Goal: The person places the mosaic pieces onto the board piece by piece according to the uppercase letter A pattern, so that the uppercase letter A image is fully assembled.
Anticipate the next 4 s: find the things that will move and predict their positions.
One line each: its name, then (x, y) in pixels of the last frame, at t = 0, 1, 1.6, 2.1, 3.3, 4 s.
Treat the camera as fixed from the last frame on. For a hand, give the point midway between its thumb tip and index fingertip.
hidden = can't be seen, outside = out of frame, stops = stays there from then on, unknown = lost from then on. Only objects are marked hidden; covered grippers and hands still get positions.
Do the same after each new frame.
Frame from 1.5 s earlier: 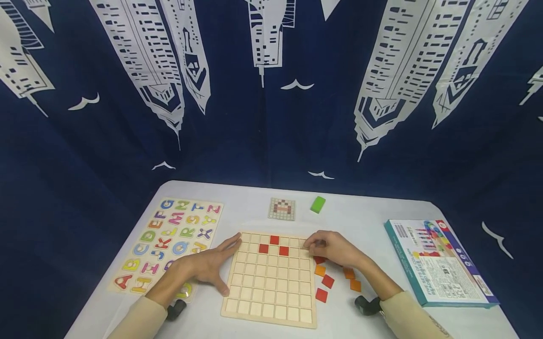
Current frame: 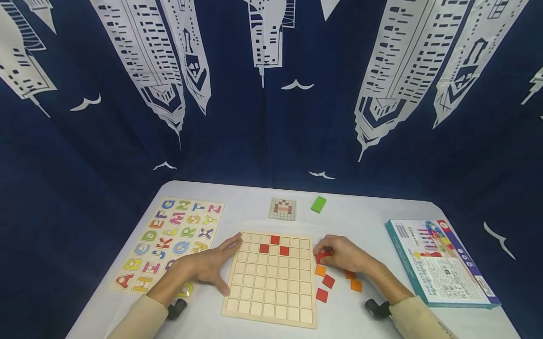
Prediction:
red square mosaic tile: (320, 258) (315, 256) (305, 255) (295, 254) (266, 255) (253, 257)
right hand: (322, 259) (318, 253) (308, 251) (298, 250) (270, 250) (258, 254)

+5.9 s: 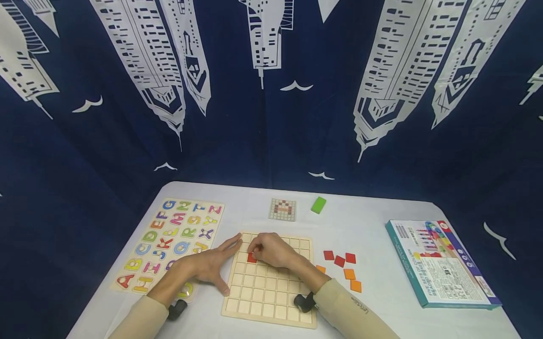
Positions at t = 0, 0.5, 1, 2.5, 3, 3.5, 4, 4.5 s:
red square mosaic tile: (328, 255) (328, 255) (328, 255) (328, 253) (327, 252) (326, 252) (323, 251) (313, 252)
right hand: (257, 255) (259, 254) (281, 248) (333, 255) (333, 252) (331, 250) (327, 249) (317, 249)

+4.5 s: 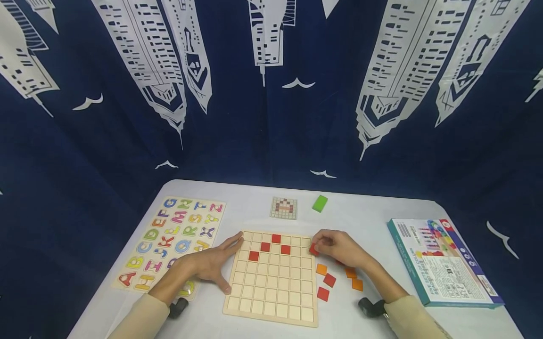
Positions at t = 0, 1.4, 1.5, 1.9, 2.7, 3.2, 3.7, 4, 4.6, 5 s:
red square mosaic tile: (315, 250) (271, 254) (268, 255) (256, 266) (251, 267) stops
right hand: (318, 248) (277, 252) (274, 253) (262, 261) (257, 265) stops

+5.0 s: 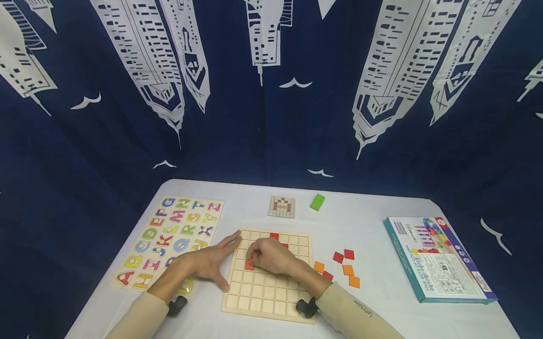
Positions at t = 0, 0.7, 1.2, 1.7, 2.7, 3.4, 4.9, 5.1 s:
red square mosaic tile: (338, 257) (338, 257) (338, 257) (338, 257) (338, 258) (338, 255) (323, 253) (318, 253)
right hand: (256, 262) (254, 263) (262, 259) (302, 252) (341, 257) (341, 255) (327, 250) (322, 250)

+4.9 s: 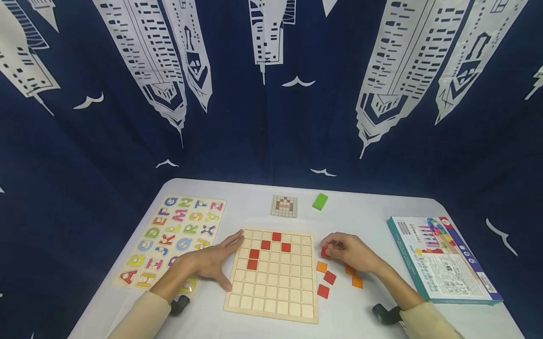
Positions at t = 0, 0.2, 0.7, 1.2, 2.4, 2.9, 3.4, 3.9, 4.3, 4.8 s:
red square mosaic tile: (326, 253) (321, 253) (308, 253) (297, 255) (263, 269) (254, 274) (252, 275) stops
right hand: (329, 250) (324, 250) (312, 250) (301, 252) (267, 266) (258, 271) stops

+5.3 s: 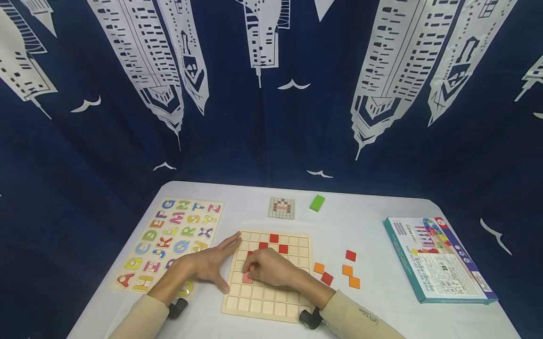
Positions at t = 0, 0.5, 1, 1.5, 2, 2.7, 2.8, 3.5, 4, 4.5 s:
right hand: (252, 276) (252, 275) (253, 275) (256, 274) (277, 263) (314, 254) (320, 252) (352, 254) stops

